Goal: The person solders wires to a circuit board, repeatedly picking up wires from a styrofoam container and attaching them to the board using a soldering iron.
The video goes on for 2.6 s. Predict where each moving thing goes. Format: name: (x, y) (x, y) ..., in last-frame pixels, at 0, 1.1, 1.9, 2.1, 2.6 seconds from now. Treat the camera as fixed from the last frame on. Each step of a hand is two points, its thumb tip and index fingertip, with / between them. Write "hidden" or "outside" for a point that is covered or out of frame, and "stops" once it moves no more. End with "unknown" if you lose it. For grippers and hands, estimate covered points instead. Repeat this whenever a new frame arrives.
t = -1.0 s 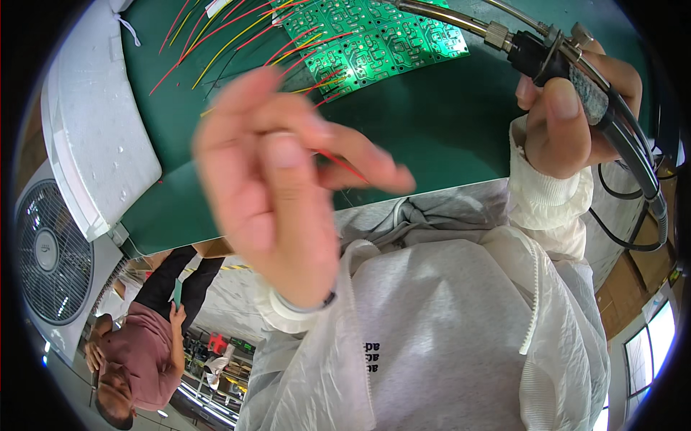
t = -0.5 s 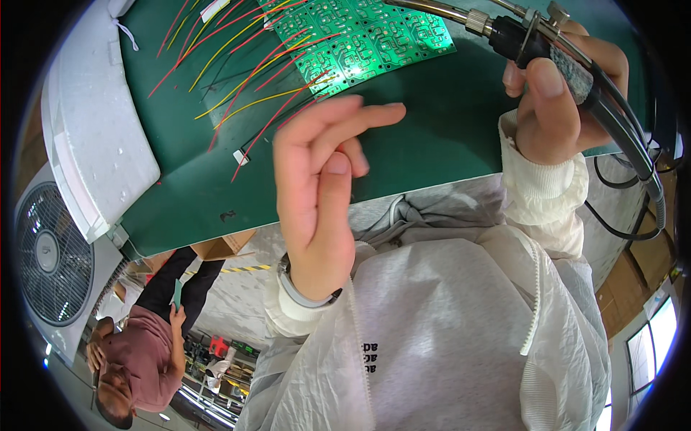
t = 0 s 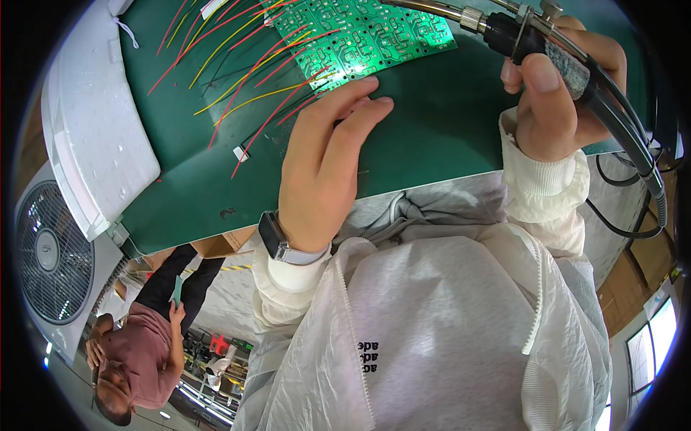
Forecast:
soldering iron with solder feed tube: (520, 41) (548, 75) (532, 81) (527, 81) (527, 74)
green circuit board with attached wires: (363, 36) (370, 22) stops
left hand: (367, 133)/(385, 102) (351, 79)/(351, 63) (351, 56)/(345, 47) (353, 53)/(347, 47) (358, 50)/(353, 44)
right hand: (536, 60)/(557, 38) (563, 102)/(574, 58) (554, 100)/(564, 63) (548, 100)/(561, 64) (546, 93)/(559, 62)

